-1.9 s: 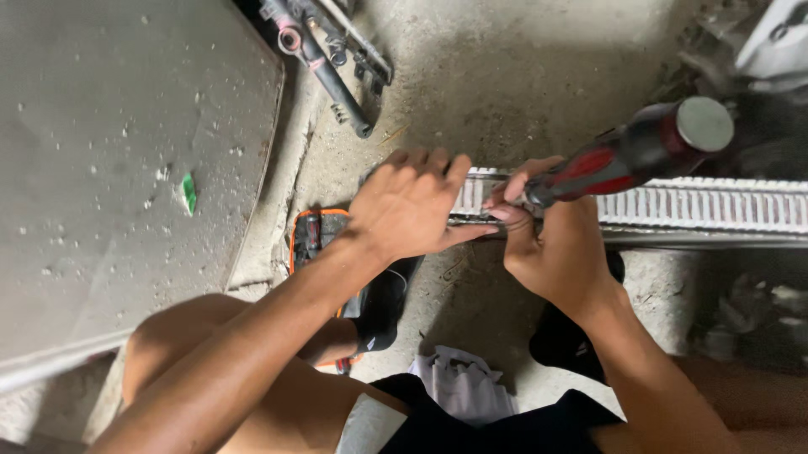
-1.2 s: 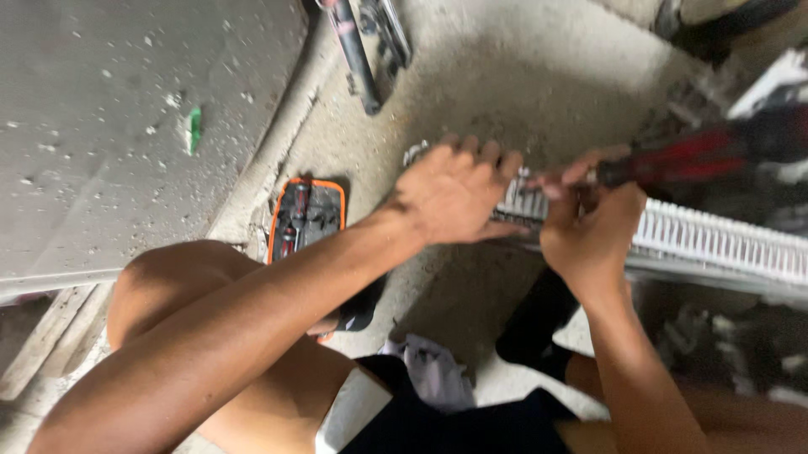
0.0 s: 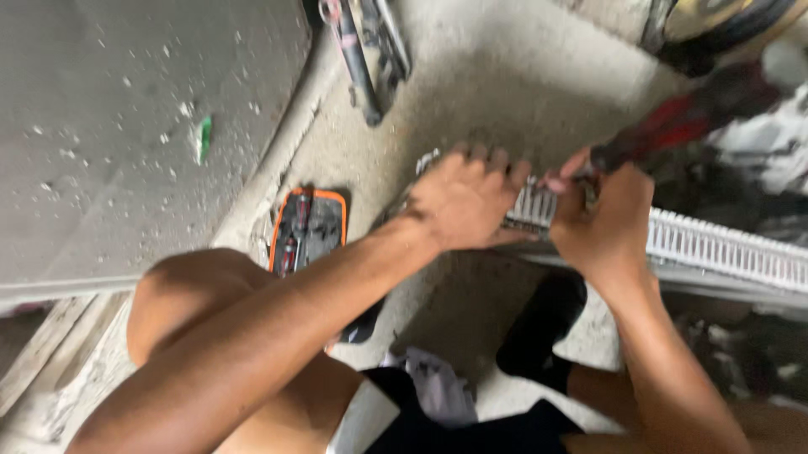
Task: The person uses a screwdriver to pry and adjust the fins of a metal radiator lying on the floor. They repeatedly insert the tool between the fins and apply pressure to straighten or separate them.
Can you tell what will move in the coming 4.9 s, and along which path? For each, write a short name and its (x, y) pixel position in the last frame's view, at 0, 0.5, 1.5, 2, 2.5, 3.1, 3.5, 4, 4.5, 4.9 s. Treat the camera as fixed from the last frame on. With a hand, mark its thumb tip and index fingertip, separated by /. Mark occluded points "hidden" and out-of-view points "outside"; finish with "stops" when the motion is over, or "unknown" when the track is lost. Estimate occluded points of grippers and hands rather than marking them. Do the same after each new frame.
large red and black screwdriver: (656, 130) (671, 119) (660, 163) (672, 157) (682, 141) (717, 176) (695, 192) (673, 189) (643, 201) (598, 203)
metal radiator: (650, 236) (620, 229) (617, 232) (643, 234) (643, 236) (665, 250) (620, 247) (604, 244) (615, 240) (597, 238)
left hand: (531, 239)/(514, 160) (541, 234)/(513, 164) (536, 241)/(504, 172) (530, 243)/(510, 168) (533, 245)/(514, 169) (505, 256)/(476, 188) (496, 259)/(469, 193) (484, 252)/(467, 185) (485, 242)/(463, 182) (489, 245)/(469, 186)
right hand: (573, 183)/(571, 183) (588, 180)/(588, 169) (571, 188)/(572, 192) (578, 192)/(580, 183) (572, 188)/(572, 188) (597, 192)/(621, 189) (575, 204)/(602, 190) (566, 202)/(607, 185) (544, 219)/(573, 201) (526, 217)/(549, 209)

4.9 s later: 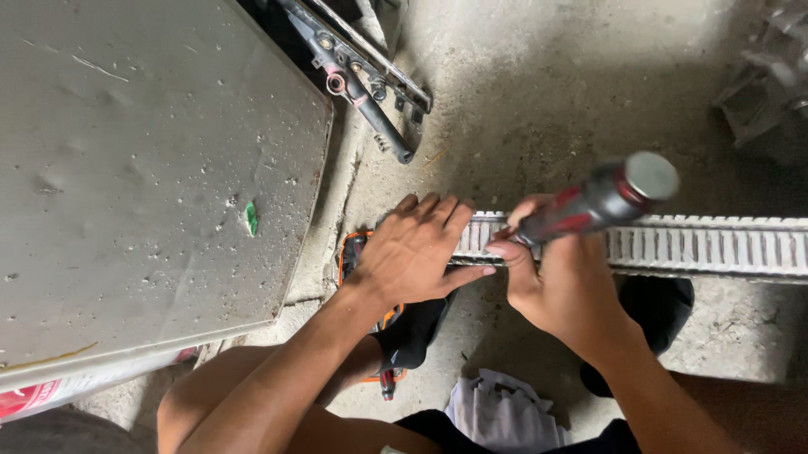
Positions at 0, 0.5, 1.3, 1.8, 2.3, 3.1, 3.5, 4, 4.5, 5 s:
large red and black screwdriver: (574, 212) (645, 267) (640, 277) (620, 258) (652, 314) (628, 233) (619, 203) (623, 211) (631, 197) (620, 202)
metal radiator: (612, 245) (597, 241) (604, 239) (605, 242) (603, 248) (590, 252) (591, 260) (590, 249) (583, 250) (580, 256)
left hand: (489, 272)/(459, 216) (492, 275)/(463, 215) (493, 269)/(472, 203) (489, 273)/(470, 208) (488, 277)/(469, 218) (506, 284)/(487, 212) (526, 291)/(500, 215) (539, 282)/(508, 216) stops
right hand: (501, 242)/(517, 230) (516, 254)/(547, 259) (521, 251)/(544, 243) (514, 251)/(546, 240) (526, 265)/(551, 261) (531, 234)/(556, 220) (549, 217)/(556, 206) (547, 213)/(572, 206) (556, 208)/(571, 201) (543, 218)/(548, 205)

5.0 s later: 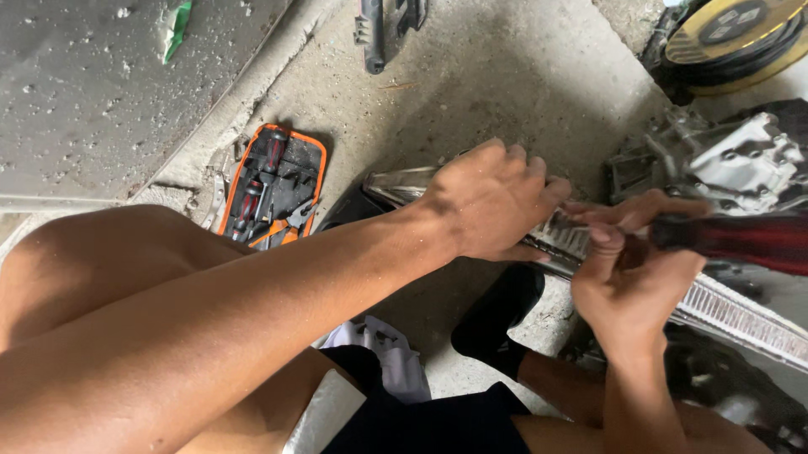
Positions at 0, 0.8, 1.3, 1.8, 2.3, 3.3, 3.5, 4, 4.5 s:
large red and black screwdriver: (713, 236) (712, 232) (718, 211) (623, 166) (699, 218) (634, 145) (635, 155) (651, 171) (722, 266)
metal radiator: (593, 255) (616, 262) (661, 278) (636, 270) (624, 266) (598, 285) (593, 283) (593, 280) (576, 264)
left hand: (539, 265)/(530, 188) (531, 256)/(531, 182) (526, 255)/(537, 173) (513, 253)/(522, 180) (515, 261)/(514, 188) (498, 290)/(497, 210) (497, 289)/(494, 210) (499, 289)/(497, 211) (505, 278)/(503, 202)
right hand: (605, 215)/(633, 209) (604, 224)/(626, 213) (594, 205)/(626, 204) (562, 194)/(579, 193) (584, 214)/(601, 214) (550, 210)/(574, 194) (546, 210)/(570, 202) (556, 213)/(577, 210) (634, 245)/(685, 232)

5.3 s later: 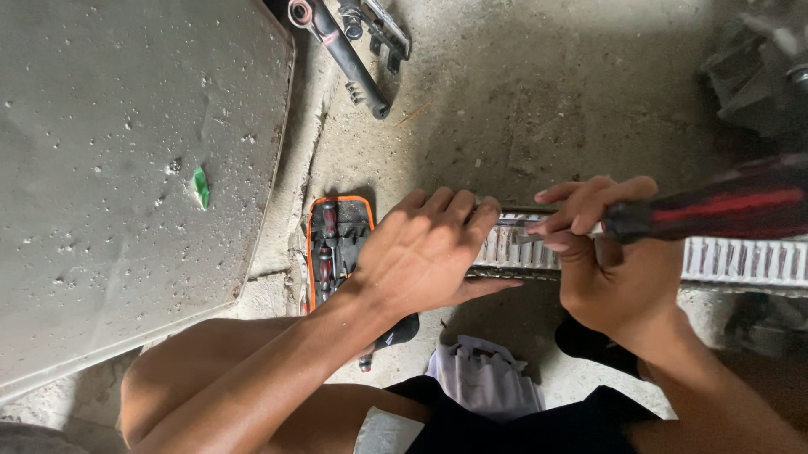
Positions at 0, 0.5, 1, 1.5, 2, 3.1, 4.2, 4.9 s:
large red and black screwdriver: (675, 216) (664, 219) (687, 246) (660, 308) (670, 327) (657, 349) (671, 258) (637, 279)
metal radiator: (606, 250) (618, 250) (616, 249) (621, 246) (613, 246) (608, 245) (601, 254) (589, 260)
right hand: (552, 229)/(586, 216) (543, 227)/(574, 218) (556, 226)/(592, 220) (540, 244)/(569, 250) (547, 245)/(584, 256) (538, 253)/(572, 266) (552, 237)/(580, 236) (533, 254)/(554, 250)

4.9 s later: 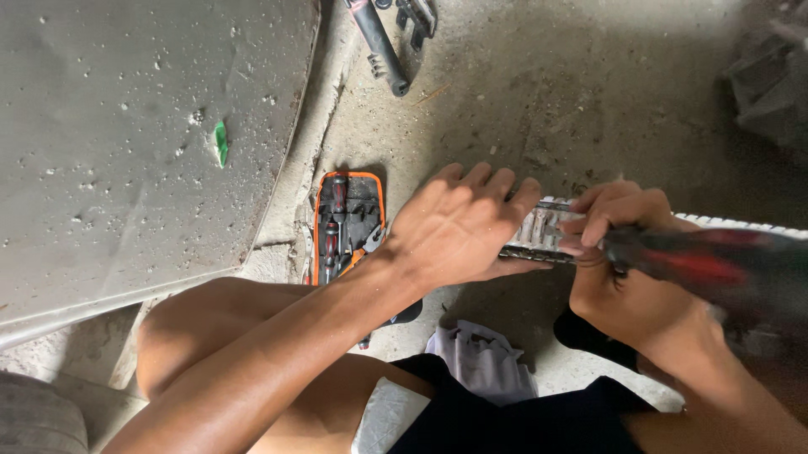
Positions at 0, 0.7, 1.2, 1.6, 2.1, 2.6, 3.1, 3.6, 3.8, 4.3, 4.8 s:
large red and black screwdriver: (675, 259) (801, 240) (776, 232) (711, 231) (713, 248) (707, 220) (710, 201) (730, 177) (712, 193) (727, 161) (727, 124)
metal radiator: (619, 242) (641, 245) (654, 237) (656, 231) (674, 227) (674, 222) (669, 226) (670, 221) (660, 221) (663, 221) (671, 223)
left hand: (533, 270)/(523, 188) (533, 276)/(516, 193) (532, 270)/(513, 188) (541, 260)/(520, 181) (545, 251)/(523, 170) (545, 245)/(530, 163) (547, 249)/(530, 167) (547, 243)/(527, 164) (548, 246)/(527, 163) (550, 247)/(528, 164) (548, 247)/(524, 170)
right hand: (567, 231)/(592, 226) (660, 219)/(723, 204) (601, 223)/(670, 203) (571, 211)/(610, 203) (581, 215)/(613, 203) (586, 207)/(603, 198) (593, 200)/(604, 189) (591, 195)/(620, 185) (586, 194)/(608, 183) (590, 192)/(617, 175) (595, 184)/(614, 168)

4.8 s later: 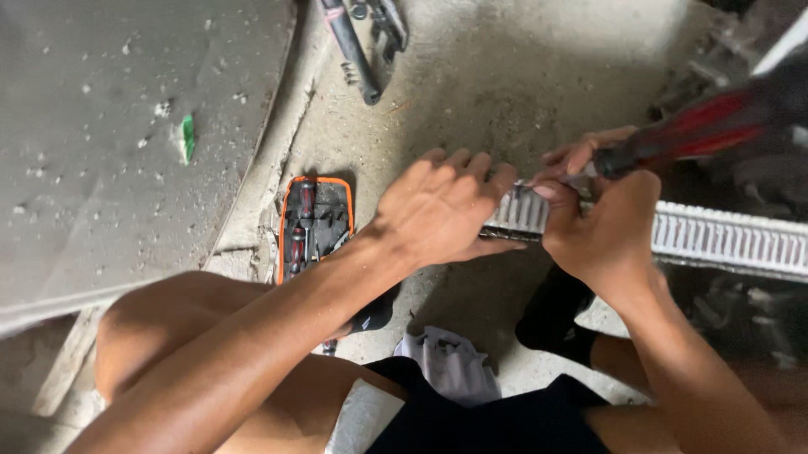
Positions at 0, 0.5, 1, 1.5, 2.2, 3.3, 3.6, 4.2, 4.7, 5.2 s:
large red and black screwdriver: (663, 141) (665, 218) (679, 229) (673, 273) (665, 242) (673, 183) (674, 176) (721, 178) (711, 184) (666, 197)
metal radiator: (619, 227) (625, 225) (616, 214) (618, 219) (621, 217) (642, 218) (640, 220) (663, 224) (648, 227) (635, 226)
left hand: (513, 250)/(492, 178) (510, 244)/(488, 172) (514, 235)/(489, 163) (513, 241)/(494, 164) (511, 240)/(498, 160) (509, 234)/(488, 164) (507, 239)/(488, 169) (502, 245)/(484, 168) (487, 248)/(478, 164) (499, 243)/(479, 163)
right hand: (555, 192)/(572, 176) (533, 216)/(575, 207) (553, 213)/(597, 208) (545, 220)/(581, 222) (542, 215)/(580, 214) (537, 197)/(579, 186) (543, 178)/(580, 171) (571, 183)/(599, 181) (556, 188)/(588, 184) (531, 196)/(561, 189)

